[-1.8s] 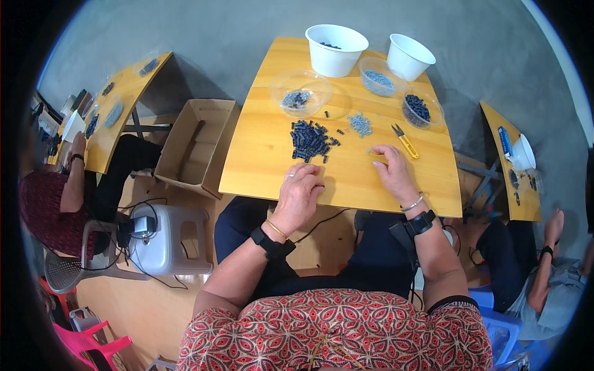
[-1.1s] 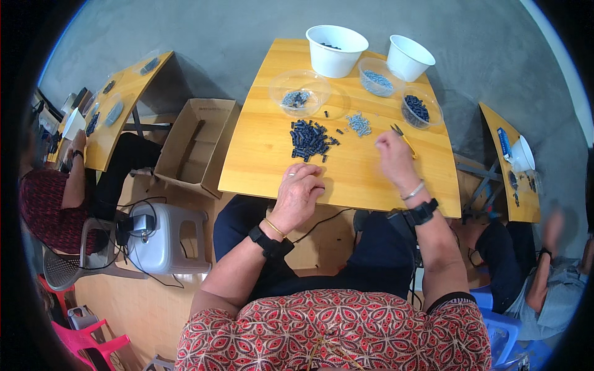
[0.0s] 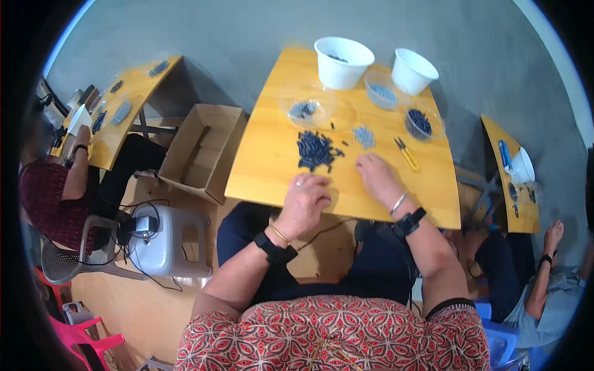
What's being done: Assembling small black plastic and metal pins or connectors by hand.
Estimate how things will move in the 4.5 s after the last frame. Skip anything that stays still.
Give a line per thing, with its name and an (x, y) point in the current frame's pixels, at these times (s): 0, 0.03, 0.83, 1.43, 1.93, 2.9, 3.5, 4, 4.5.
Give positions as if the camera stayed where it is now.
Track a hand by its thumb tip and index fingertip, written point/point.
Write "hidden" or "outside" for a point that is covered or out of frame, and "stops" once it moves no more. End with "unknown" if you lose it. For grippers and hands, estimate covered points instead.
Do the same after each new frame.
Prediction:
black plastic connector sleeve: hidden hidden hidden hidden hidden (323, 193) (332, 202) (334, 207) (331, 204)
tiny grey pin: hidden hidden hidden hidden (365, 151) (355, 182) (340, 199) (336, 209) (333, 204)
right hand: (359, 171)/(358, 165) (360, 172)/(358, 166) (385, 131)/(385, 127) (369, 154)/(367, 150) (369, 156)/(368, 152) (357, 186)/(359, 183) (345, 202)/(344, 200) (345, 209)/(342, 208) (339, 214)/(336, 198)

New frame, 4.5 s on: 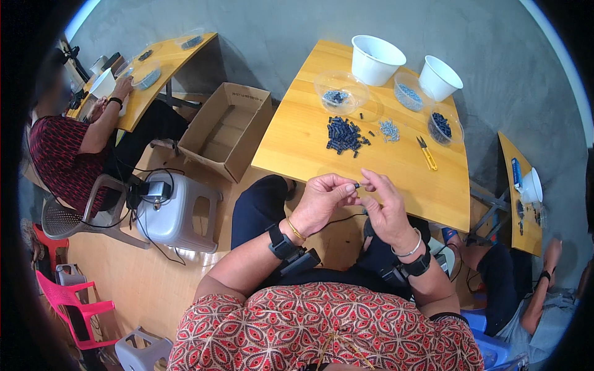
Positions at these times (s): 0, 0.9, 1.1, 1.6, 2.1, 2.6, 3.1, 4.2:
black plastic connector sleeve: (356, 185) (336, 174) (336, 172) (344, 176) (354, 184) (355, 194) (354, 190) (360, 177)
small black plastic cap: (368, 143) (368, 143) (366, 141) (367, 164) (363, 187) (359, 197) (359, 191) (365, 177)
tiny grey pin: (359, 185) (339, 174) (338, 172) (347, 177) (357, 185) hidden hidden hidden
left hand: (349, 189)/(352, 188) (330, 177)/(333, 175) (330, 174)/(334, 173) (336, 178)/(342, 176) (345, 186)/(352, 183) (349, 192)/(352, 193) (344, 188)/(350, 190) (358, 183)/(359, 179)
right hand: (364, 195)/(362, 179) (375, 145)/(377, 141) (371, 149)/(372, 145) (369, 169)/(371, 166) (365, 190)/(367, 185) (360, 199)/(362, 196) (372, 187)/(371, 182) (368, 185)/(367, 184)

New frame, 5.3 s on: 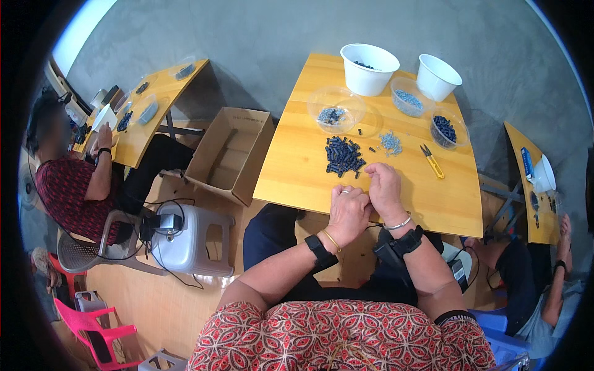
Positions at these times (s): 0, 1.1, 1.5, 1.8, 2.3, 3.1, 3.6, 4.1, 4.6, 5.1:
black plastic connector sleeve: hidden (358, 185) (369, 195) (369, 197) (371, 198) (410, 170) hidden hidden hidden hidden
black plastic connector sleeve: (356, 174) (356, 174) (356, 174) (356, 174) (356, 174) (356, 174) (356, 174) (341, 173) (348, 180) (356, 186)
small black plastic cap: hidden hidden (372, 196) (373, 197) (375, 198) (413, 170) hidden hidden hidden hidden
black plastic connector sleeve: hidden hidden hidden hidden hidden hidden hidden (330, 168) (317, 163) (326, 160)
left hand: (365, 206)/(363, 208) (363, 188)/(360, 197) (363, 196)/(365, 202) (363, 199)/(365, 201) (362, 200)/(364, 203) (348, 199)/(354, 202) (339, 200)/(342, 202) (320, 189)/(320, 182) (320, 186)/(318, 176) (326, 164)/(325, 160)
right hand: (372, 177)/(367, 174) (377, 192)/(376, 184) (374, 202)/(376, 197) (379, 199)/(378, 195) (377, 202)/(376, 195) (414, 177)/(414, 171) (383, 169)/(382, 164) (345, 179)/(344, 175) (356, 187)/(353, 183) (345, 204)/(341, 198)

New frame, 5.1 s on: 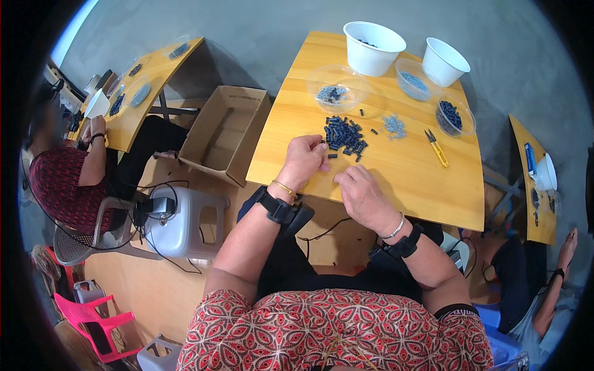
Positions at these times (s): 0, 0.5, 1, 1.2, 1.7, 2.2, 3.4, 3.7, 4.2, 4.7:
black plastic connector sleeve: (355, 171) (363, 179) (361, 183) (361, 184) (356, 183) (348, 175) (368, 193) (391, 184) (383, 155) (374, 188)
tiny grey pin: hidden hidden hidden hidden hidden hidden hidden (399, 139) (412, 179) (397, 189)
left hand: (324, 146)/(323, 141) (332, 172)/(340, 164) (360, 192)/(364, 179) (356, 190)/(360, 182) (351, 186)/(357, 185) (343, 179)/(349, 176) (360, 193)/(367, 194) (384, 183)/(392, 186) (376, 155)/(380, 156) (363, 188)/(372, 185)
right hand: (344, 190)/(339, 183) (367, 182)/(367, 178) (366, 184)/(367, 180) (367, 187)/(368, 183) (362, 186)/(364, 181) (377, 147)/(379, 146) (379, 134)/(382, 133) (399, 147)/(401, 147) (410, 181)/(412, 178) (398, 191)/(397, 183)

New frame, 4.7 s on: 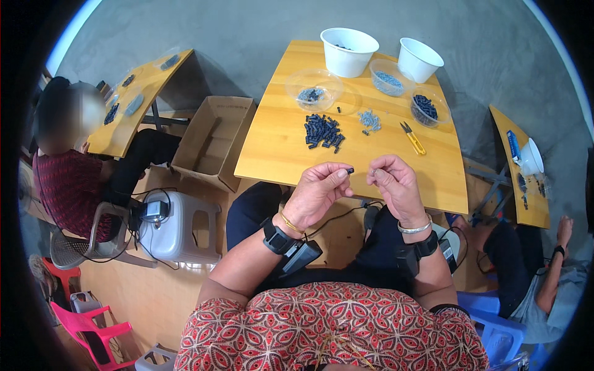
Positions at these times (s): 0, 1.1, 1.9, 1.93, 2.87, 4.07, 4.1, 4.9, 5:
black plastic connector sleeve: (350, 171) (354, 181) (344, 184) (343, 183) (333, 172) (345, 186) stops
small black plastic cap: (366, 133) (366, 133) (366, 133) (366, 133) (365, 132) (349, 188) (348, 186) (343, 189) (342, 187)
tiny grey pin: (373, 173) (358, 180) hidden hidden (335, 172) hidden hidden hidden hidden
left hand: (341, 173)/(349, 171) (346, 183)/(352, 181) (337, 184)/(341, 187) (336, 184)/(340, 187) (324, 173)/(330, 175) (337, 186)/(342, 187) (337, 186)/(343, 187) (336, 187)/(340, 191) (333, 183)/(339, 188)
right hand: (374, 174)/(373, 168) (362, 183)/(362, 180) (342, 209)/(347, 175) (342, 207)/(346, 176) (366, 138)/(367, 136) (352, 183)/(353, 186) (351, 183)/(353, 186) (346, 190)/(349, 192) (346, 189)/(346, 190)

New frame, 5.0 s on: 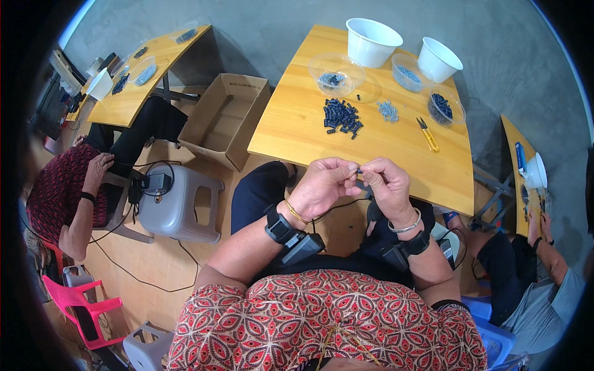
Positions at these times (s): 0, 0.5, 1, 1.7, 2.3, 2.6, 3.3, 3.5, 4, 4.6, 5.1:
black plastic connector sleeve: (358, 171) (361, 172) (358, 178) (359, 170) (362, 163) (363, 165) (361, 157) (361, 155) (359, 148) (367, 156) hidden
small black plastic cap: (361, 172) (364, 174) (360, 179) (363, 169) (366, 162) (367, 162) hidden hidden hidden (373, 155) hidden
left hand: (350, 168)/(356, 173) (349, 167)/(355, 175) (352, 174)/(357, 179) (351, 167)/(357, 168) (359, 165)/(360, 162) (360, 170)/(361, 166) (354, 173)/(353, 173) (354, 173)/(353, 173) (360, 152)/(359, 157) (358, 158)/(359, 161) (343, 157)/(346, 159)
right hand: (362, 175)/(363, 176) (368, 172)/(367, 173) (364, 184)/(364, 183) (365, 176)/(366, 173) (369, 169)/(368, 166) (373, 145)/(371, 140) (363, 150)/(362, 154) (363, 151)/(361, 155) (365, 160)/(368, 154) (381, 157)/(378, 150) (441, 113)/(441, 111)

